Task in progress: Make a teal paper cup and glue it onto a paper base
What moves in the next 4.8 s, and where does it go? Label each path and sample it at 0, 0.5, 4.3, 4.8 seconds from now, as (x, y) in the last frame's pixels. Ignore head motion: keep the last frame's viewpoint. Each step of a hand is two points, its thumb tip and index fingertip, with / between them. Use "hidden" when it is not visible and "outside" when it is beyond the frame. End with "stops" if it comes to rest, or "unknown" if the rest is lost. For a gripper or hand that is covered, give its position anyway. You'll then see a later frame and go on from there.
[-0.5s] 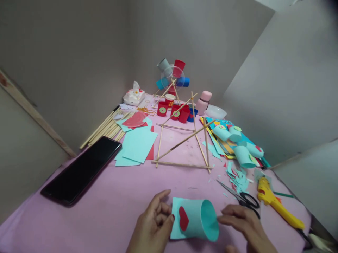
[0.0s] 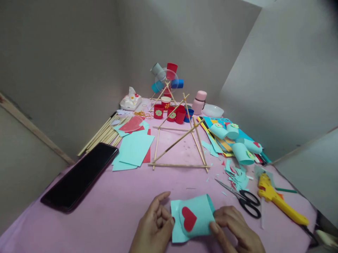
teal paper cup with red heart: (196, 216) (202, 215) (201, 205) (200, 205)
small teal paper base square: (177, 222) (180, 225) (182, 207) (175, 212)
right hand: (211, 226)/(211, 231) (220, 210)/(219, 227) (219, 207)/(217, 208) (212, 209)/(206, 212)

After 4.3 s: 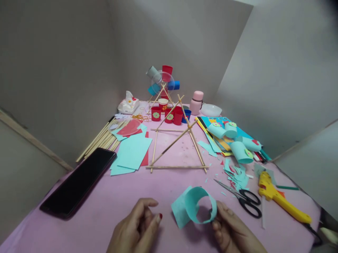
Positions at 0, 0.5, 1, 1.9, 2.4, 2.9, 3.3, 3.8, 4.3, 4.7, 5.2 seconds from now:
teal paper cup with red heart: (201, 206) (200, 206) (202, 204) (189, 203) (184, 207) (179, 212) (161, 204) (167, 208) (169, 208) (169, 211) (169, 213)
small teal paper base square: (181, 209) (176, 216) (182, 227) (167, 214) (164, 216) (162, 219) (179, 214) (178, 210) (179, 208) (169, 216) (163, 215)
right hand: (217, 208)/(215, 209) (209, 210)/(204, 214) (210, 211)/(206, 209) (206, 206)/(204, 208) unknown

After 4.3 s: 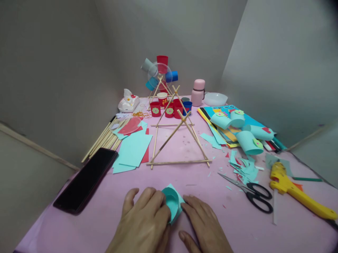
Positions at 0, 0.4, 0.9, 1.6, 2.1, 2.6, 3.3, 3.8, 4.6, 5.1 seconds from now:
teal paper cup with red heart: (168, 204) (167, 208) (168, 209) (168, 209) (169, 209) (165, 210) (166, 209) (161, 217) (167, 209) (165, 213)
small teal paper base square: (178, 204) (167, 213) (162, 212) (160, 210) (159, 212) (156, 220) (156, 220) (156, 220) (156, 213) (168, 220)
left hand: (164, 219)/(170, 219) (157, 233)/(158, 188) (155, 231)/(160, 192) (164, 233)/(164, 191) (157, 235)/(162, 184) (171, 251)/(154, 185) (179, 251)/(168, 188) (136, 208)/(135, 186) (158, 227)/(166, 213) (165, 228)/(161, 201)
right hand: (182, 229)/(181, 206) (185, 233)/(184, 204) (174, 234)/(172, 189) (171, 234)/(167, 194) (170, 249)/(174, 186) (177, 248)/(174, 187) (189, 225)/(191, 179) outside/(146, 198) (172, 221)/(166, 223) (181, 233)/(178, 188)

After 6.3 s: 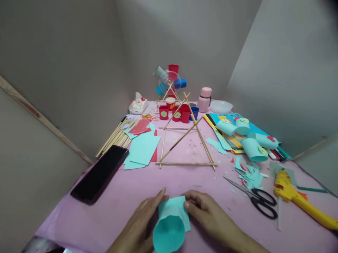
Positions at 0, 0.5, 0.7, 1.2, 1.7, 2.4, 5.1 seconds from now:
teal paper cup with red heart: (170, 226) (167, 207) (169, 206) (186, 209) (176, 206) (178, 206) (176, 202)
small teal paper base square: (178, 212) (190, 206) (192, 203) (183, 193) (186, 210) stops
left hand: (159, 225)/(163, 192) (163, 197)/(165, 186) (171, 192)/(174, 186) (177, 198)/(176, 190) (158, 199)/(159, 179) (181, 221)/(167, 184) (171, 211)/(177, 208)
right hand: (183, 204)/(181, 208) (192, 189)/(189, 202) (194, 186)/(190, 198) (195, 185)/(193, 196) (190, 195)/(188, 194) (183, 230)/(186, 187) unknown

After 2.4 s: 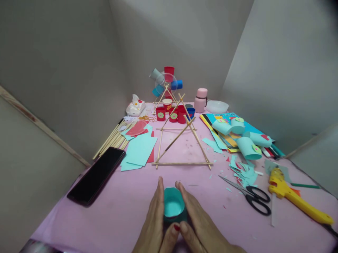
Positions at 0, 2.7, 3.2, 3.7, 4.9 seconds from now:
yellow hot glue gun: (291, 194) hidden hidden (212, 225) (209, 243)
left hand: (175, 220)/(162, 184) (166, 210)/(172, 208) (165, 209)/(171, 208) (165, 210)/(171, 207) (165, 209)/(171, 205)

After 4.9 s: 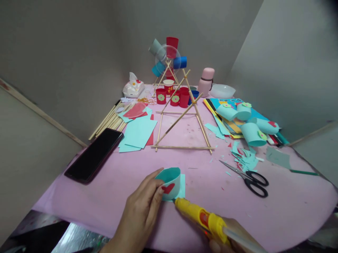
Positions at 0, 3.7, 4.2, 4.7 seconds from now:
yellow hot glue gun: (205, 220) (212, 186) (223, 185) (225, 188)
left hand: (162, 189)/(169, 186) (185, 214)/(173, 173) (188, 212)/(190, 176) (182, 209)/(188, 179)
right hand: (200, 245)/(197, 247) (208, 196)/(193, 186) (221, 189)/(207, 182) (222, 192)/(207, 186)

